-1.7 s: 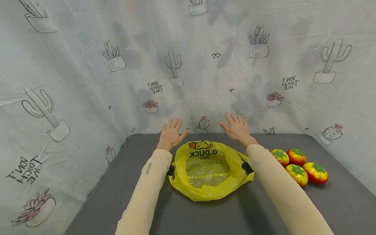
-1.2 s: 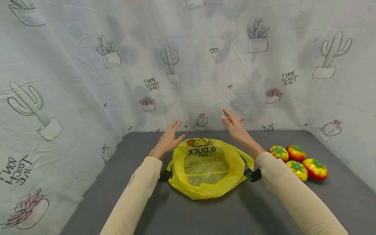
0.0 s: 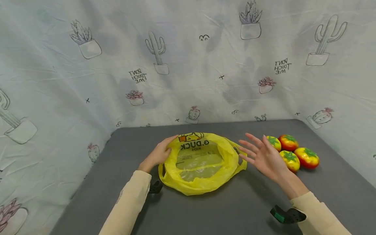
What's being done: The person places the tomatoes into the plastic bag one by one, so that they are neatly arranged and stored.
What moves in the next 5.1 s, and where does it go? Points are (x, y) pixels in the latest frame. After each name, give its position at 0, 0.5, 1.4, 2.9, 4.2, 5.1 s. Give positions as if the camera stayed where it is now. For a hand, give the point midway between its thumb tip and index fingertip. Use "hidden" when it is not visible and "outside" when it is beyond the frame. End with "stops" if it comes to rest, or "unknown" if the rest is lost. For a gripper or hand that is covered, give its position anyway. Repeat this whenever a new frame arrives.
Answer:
red and yellow tomato: (307, 158) (307, 158) (307, 158) (306, 157) (314, 149) (294, 137)
right hand: (253, 136) (274, 140) (318, 143) (314, 152) (320, 147) (298, 134)

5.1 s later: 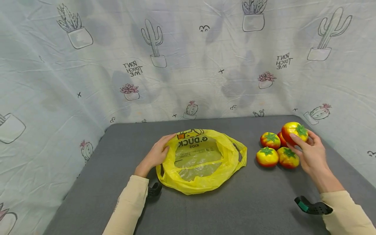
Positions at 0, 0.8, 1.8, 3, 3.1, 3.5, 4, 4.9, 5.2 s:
red and yellow tomato: (294, 134) (264, 128) (233, 132) (206, 141) (204, 142) (197, 145) (191, 148) (188, 150) (188, 150)
right hand: (299, 131) (267, 125) (234, 129) (206, 139) (204, 140) (196, 143) (189, 146) stops

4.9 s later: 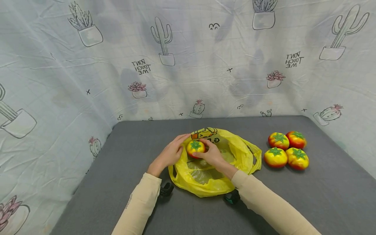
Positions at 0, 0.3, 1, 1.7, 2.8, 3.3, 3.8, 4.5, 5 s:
right hand: (194, 146) (195, 146) (204, 142) (233, 127) (296, 131) (314, 137) (307, 146) (298, 152) (304, 152)

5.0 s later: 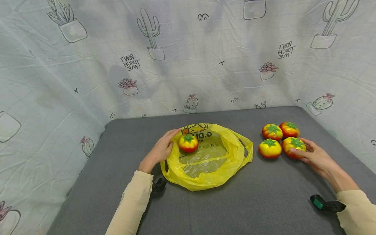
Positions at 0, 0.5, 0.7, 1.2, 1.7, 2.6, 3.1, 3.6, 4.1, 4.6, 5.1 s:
red and yellow tomato: (294, 148) (290, 139) (289, 135) (265, 128) (243, 127) (215, 137) (205, 146) (197, 154) (192, 159) (189, 164) (189, 165)

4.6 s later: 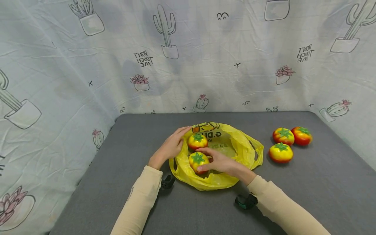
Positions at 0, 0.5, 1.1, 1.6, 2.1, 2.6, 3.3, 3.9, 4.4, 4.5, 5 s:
right hand: (195, 159) (195, 161) (200, 155) (212, 146) (231, 134) (253, 129) (281, 126) (303, 133) unknown

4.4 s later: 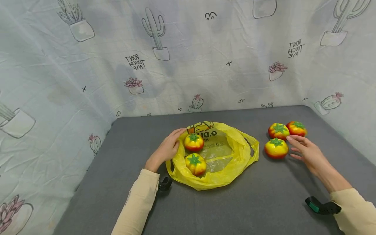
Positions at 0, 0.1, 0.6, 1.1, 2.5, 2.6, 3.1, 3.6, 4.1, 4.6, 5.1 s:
red and yellow tomato: (276, 149) (276, 149) (276, 149) (277, 149) (248, 133) (246, 133) (235, 132) (224, 135) (216, 139) (211, 142) (212, 144)

